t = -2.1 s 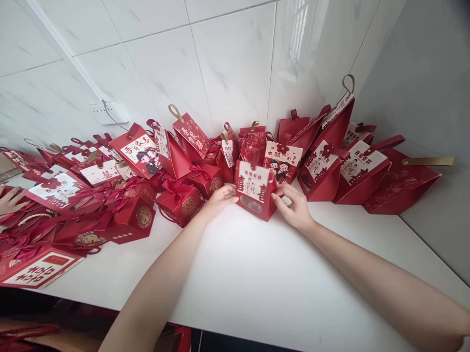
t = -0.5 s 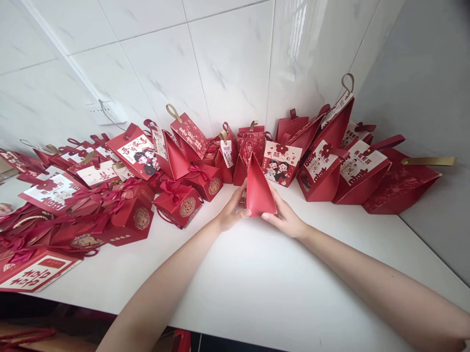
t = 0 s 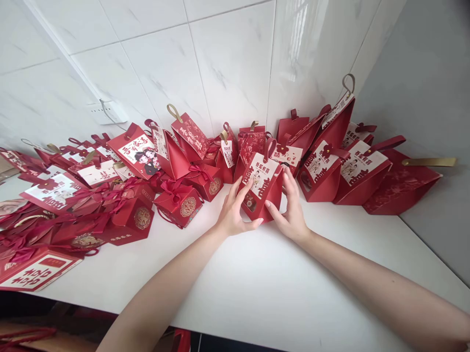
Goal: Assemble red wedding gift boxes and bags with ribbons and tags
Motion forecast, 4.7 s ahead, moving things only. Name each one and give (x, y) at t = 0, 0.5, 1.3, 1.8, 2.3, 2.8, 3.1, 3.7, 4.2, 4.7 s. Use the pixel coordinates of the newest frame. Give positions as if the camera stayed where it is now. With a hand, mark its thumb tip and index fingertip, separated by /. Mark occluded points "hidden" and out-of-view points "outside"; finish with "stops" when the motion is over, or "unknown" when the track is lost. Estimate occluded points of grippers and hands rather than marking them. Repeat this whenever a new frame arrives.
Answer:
red gift box with window and white card: (262, 188) (267, 183) (255, 185) (256, 186) (256, 185) (262, 184) (259, 187) (242, 186) stops
left hand: (262, 221)/(250, 180) (259, 216)/(259, 187) (245, 201)/(253, 183) (248, 203)/(255, 184) (248, 203)/(255, 182) (238, 193)/(242, 182) (242, 194)/(245, 183) (229, 184)/(246, 187) stops
right hand: (267, 204)/(282, 175) (279, 195)/(275, 179) (268, 201)/(266, 178) (269, 201)/(263, 180) (269, 201)/(261, 183) (273, 192)/(274, 185) (272, 195)/(272, 194) (259, 217)/(250, 203) (259, 220)/(249, 205) (259, 223)/(247, 206)

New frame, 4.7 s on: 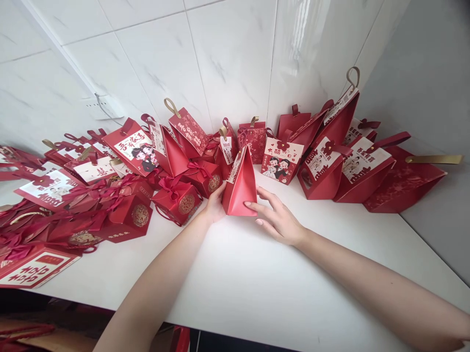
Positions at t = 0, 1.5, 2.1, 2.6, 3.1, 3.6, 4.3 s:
red gift box with window and white card: (240, 185) (261, 178) (266, 190) (267, 191) (263, 187) (255, 187) (255, 185)
left hand: (227, 181)/(245, 184) (249, 213)/(243, 174) (242, 191)/(239, 205) (245, 196)/(240, 211) (231, 191)/(239, 213) (247, 196)/(248, 188) (247, 203)/(248, 190)
right hand: (258, 221)/(247, 204) (281, 182)/(272, 176) (278, 190)/(278, 186) (281, 188)/(279, 185) (286, 186)/(282, 184) (277, 192)/(268, 191) (266, 194)/(266, 190)

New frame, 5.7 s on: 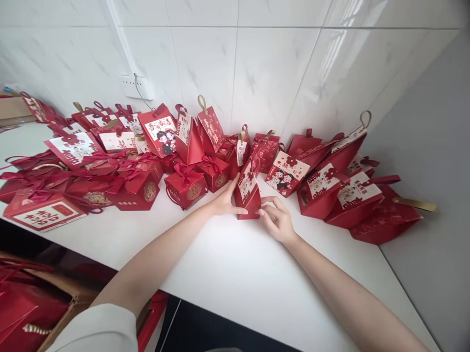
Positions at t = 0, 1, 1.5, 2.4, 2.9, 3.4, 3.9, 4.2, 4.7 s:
red gift box with window and white card: (248, 190) (246, 176) (253, 199) (248, 196) (265, 193) (253, 192) stops
left hand: (247, 215)/(241, 174) (216, 170)/(248, 175) (246, 219)/(247, 174) (232, 200)/(236, 194) (244, 212)/(243, 211) (237, 186)/(235, 190) (236, 183)/(243, 171) (237, 182)/(244, 173) (237, 191)/(240, 175)
right hand: (263, 212)/(259, 215) (275, 195)/(270, 206) (280, 195)/(272, 195) (256, 217)/(258, 215) (263, 206)/(265, 204) (268, 203)/(269, 205) (266, 205)/(268, 204) (266, 207)/(265, 201) (266, 204)/(263, 194)

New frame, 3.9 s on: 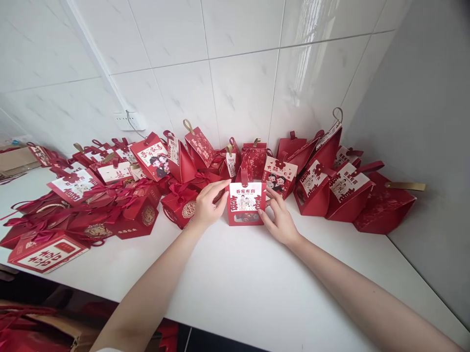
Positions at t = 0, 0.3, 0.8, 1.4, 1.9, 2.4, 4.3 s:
red gift box with window and white card: (246, 202) (246, 203) (247, 204) (261, 188) (249, 180) (259, 183) (261, 207)
left hand: (226, 194)/(231, 183) (228, 194)/(233, 184) (230, 202)/(232, 186) (244, 207)/(247, 190) (228, 187)/(243, 190) (240, 196)/(250, 199) (241, 208)/(249, 206)
right hand: (261, 212)/(263, 210) (261, 214)/(259, 208) (261, 211)/(257, 201) (276, 201)/(268, 196) (261, 213)/(265, 189) (264, 209)/(278, 187) (279, 210)/(278, 192)

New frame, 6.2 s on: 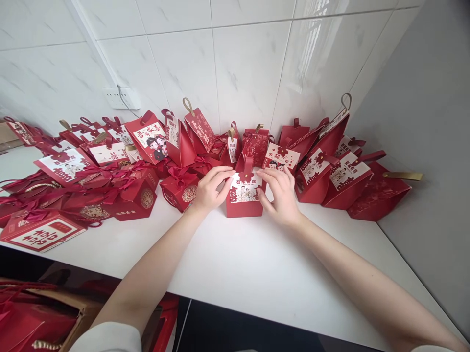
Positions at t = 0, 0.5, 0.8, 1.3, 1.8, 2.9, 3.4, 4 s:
red gift box with window and white card: (245, 194) (244, 193) (236, 196) (229, 189) (232, 186) (241, 187) (225, 201) (264, 197)
left hand: (232, 180)/(236, 175) (232, 179)/(236, 174) (223, 173)/(229, 162) (225, 171)/(226, 174) (232, 187)/(231, 179) (229, 179)/(242, 184) (217, 181)/(225, 174) (240, 194)/(250, 196)
right hand: (261, 190)/(256, 173) (257, 195)/(262, 168) (259, 205)/(262, 182) (240, 236)/(230, 229) (240, 233)/(229, 229) (257, 193)/(249, 190) (249, 219)/(241, 200) (255, 219)/(256, 197)

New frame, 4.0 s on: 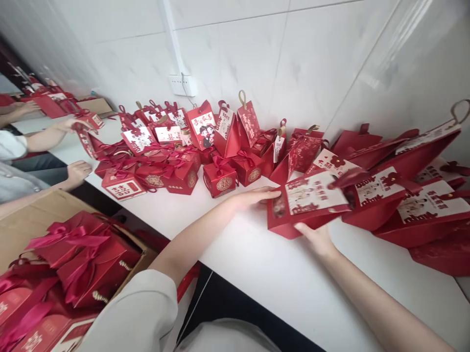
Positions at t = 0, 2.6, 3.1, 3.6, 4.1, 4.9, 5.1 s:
red gift box with cartoon couple and flower clasp: (328, 165) (328, 165) (328, 165) (328, 165) (328, 165) (317, 197) (288, 193)

